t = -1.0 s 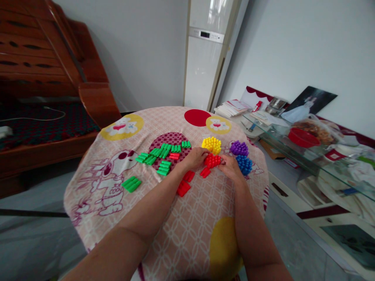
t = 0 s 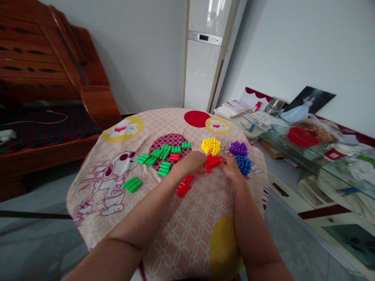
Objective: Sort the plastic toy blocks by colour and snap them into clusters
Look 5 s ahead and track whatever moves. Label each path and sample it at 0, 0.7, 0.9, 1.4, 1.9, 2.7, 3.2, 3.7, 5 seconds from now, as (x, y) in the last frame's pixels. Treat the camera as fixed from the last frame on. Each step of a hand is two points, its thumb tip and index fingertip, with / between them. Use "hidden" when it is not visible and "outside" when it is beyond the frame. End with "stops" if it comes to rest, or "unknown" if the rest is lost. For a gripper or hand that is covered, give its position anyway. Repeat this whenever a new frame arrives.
red toy block: (189, 179) (189, 179) (189, 178) (188, 177) (198, 156) (206, 156) (204, 158) hidden hidden
left hand: (206, 169)/(203, 167) (218, 166)/(216, 164) (215, 162)/(214, 161) (188, 176)/(190, 172) (201, 158)/(201, 153) (204, 159)/(205, 151) (205, 165)/(208, 154) (171, 159)/(174, 157) (198, 161)/(198, 161)
right hand: (222, 165)/(214, 158) (222, 163)/(214, 159) (222, 163)/(215, 157) (223, 164)/(214, 158) (222, 164)/(215, 159) (223, 164)/(215, 158) (222, 154)/(220, 164) (223, 153)/(218, 160) (222, 154)/(222, 165)

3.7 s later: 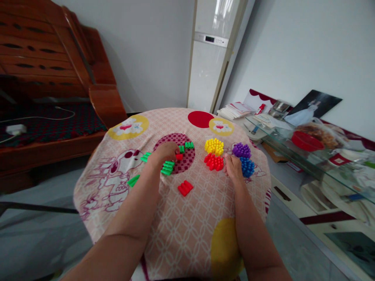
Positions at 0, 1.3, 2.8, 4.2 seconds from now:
red toy block: (186, 188) (186, 188) (201, 179) hidden
left hand: (174, 159)/(177, 157) (201, 162)/(201, 162) (200, 180)/(204, 177) (202, 163)/(202, 163)
right hand: (227, 154)/(221, 162) (225, 155)/(224, 166) (224, 155)/(223, 165) (227, 164)/(225, 173)

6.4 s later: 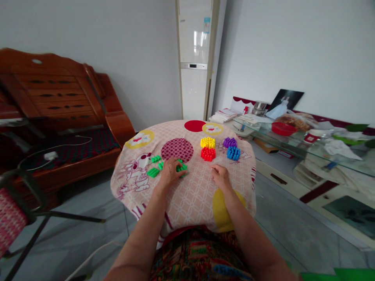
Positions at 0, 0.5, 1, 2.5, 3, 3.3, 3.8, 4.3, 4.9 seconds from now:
green toy block: (182, 167) (205, 170) (216, 163) stops
green toy block: hidden (180, 168) (174, 167) (210, 167) (212, 165) hidden hidden hidden hidden
green toy block: hidden hidden hidden (181, 167) (181, 167) (181, 167) (186, 160) (202, 164) (206, 163)
green toy block: hidden hidden hidden (176, 163) (176, 163) (176, 163) (186, 161) (197, 159) (198, 159)
left hand: (186, 171)/(182, 168) (205, 172)/(207, 170) (191, 164)/(192, 158) (212, 172)/(211, 162) (215, 170)/(216, 161) (201, 165)/(201, 156) (186, 162)/(189, 155) (199, 158)/(200, 152) (203, 159)/(202, 155)
right hand: (212, 169)/(208, 169) (209, 173)/(206, 171) (216, 167)/(216, 168) (219, 168)/(218, 169) (221, 168)/(219, 168) (221, 169)/(219, 168) (221, 169)/(219, 169) (222, 169)/(219, 169) (213, 167)/(213, 169)

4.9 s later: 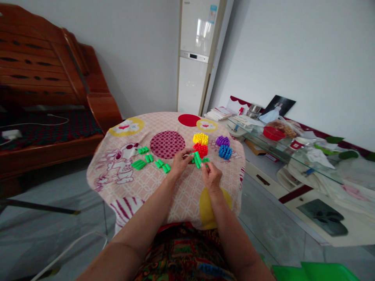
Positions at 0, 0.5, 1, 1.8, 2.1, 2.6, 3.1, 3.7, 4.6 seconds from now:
green toy block: (143, 151) (143, 151) (143, 151) (143, 151) (143, 151) (143, 151) (143, 151) (143, 151) (153, 152)
green toy block: (149, 158) (149, 158) (149, 158) (149, 158) (149, 158) (149, 158) (149, 158) (149, 158) (160, 161)
green toy block: (197, 160) (200, 163) (215, 161) (214, 163) stops
green toy block: (190, 155) (191, 153) (197, 168) (200, 162) (202, 162) hidden hidden hidden hidden
green toy block: hidden (178, 168) (178, 168) (178, 168) (178, 168) (182, 168) (199, 162) hidden hidden
left hand: (195, 155)/(194, 151) (190, 151)/(188, 148) (199, 162)/(200, 161) (201, 168)/(202, 159) (202, 169)/(205, 158) (182, 173)/(185, 167) (200, 167)/(201, 155) (188, 158)/(188, 148) (154, 151)/(155, 147)
right hand: (204, 164)/(204, 167) (204, 165)/(203, 168) (221, 162)/(218, 165) (218, 166)/(215, 163) stops

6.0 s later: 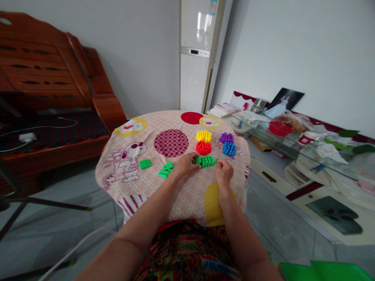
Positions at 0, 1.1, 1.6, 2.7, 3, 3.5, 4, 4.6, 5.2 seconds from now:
green toy block: (145, 164) (142, 162) (209, 173) (207, 163) hidden hidden hidden hidden hidden
green toy block: (169, 166) (169, 166) (169, 166) (169, 166) (171, 164) (175, 161) (190, 164) (190, 170) (191, 176)
left hand: (200, 166)/(200, 160) (148, 165)/(150, 160) (208, 176)/(213, 169) (206, 166)/(208, 163) (182, 159)/(181, 156) (178, 164)/(178, 161) (190, 168)/(189, 164) (195, 166)/(193, 161) (195, 165)/(198, 155)

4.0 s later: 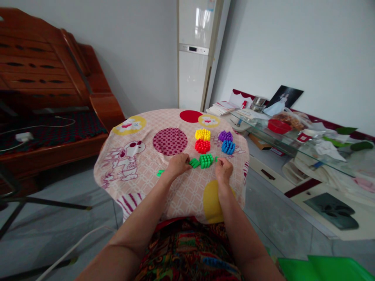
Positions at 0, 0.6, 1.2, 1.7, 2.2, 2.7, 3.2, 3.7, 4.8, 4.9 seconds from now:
green toy block: (161, 173) (161, 173) (161, 173) (161, 173) (161, 173) (161, 173) (161, 173) (161, 173) (196, 166) (197, 166)
green toy block: (189, 162) (189, 168) (190, 174) (189, 170) (189, 171) (187, 158) (203, 149) hidden hidden hidden
green toy block: (171, 171) (171, 171) (171, 171) (171, 171) (171, 171) (171, 171) (171, 171) hidden (188, 178) (190, 180)
left hand: (189, 166)/(188, 163) (193, 164)/(191, 159) (193, 163)/(197, 153) (190, 174)/(192, 169) (188, 175)/(191, 171) (187, 158)/(188, 159) (201, 151)/(202, 149) (195, 153)/(196, 151) (196, 170)/(197, 164) (197, 170)/(199, 164)
right hand: (219, 161)/(216, 159) (219, 161)/(216, 159) (217, 161)/(218, 156) (220, 161)/(217, 162) (220, 158)/(216, 165) stops

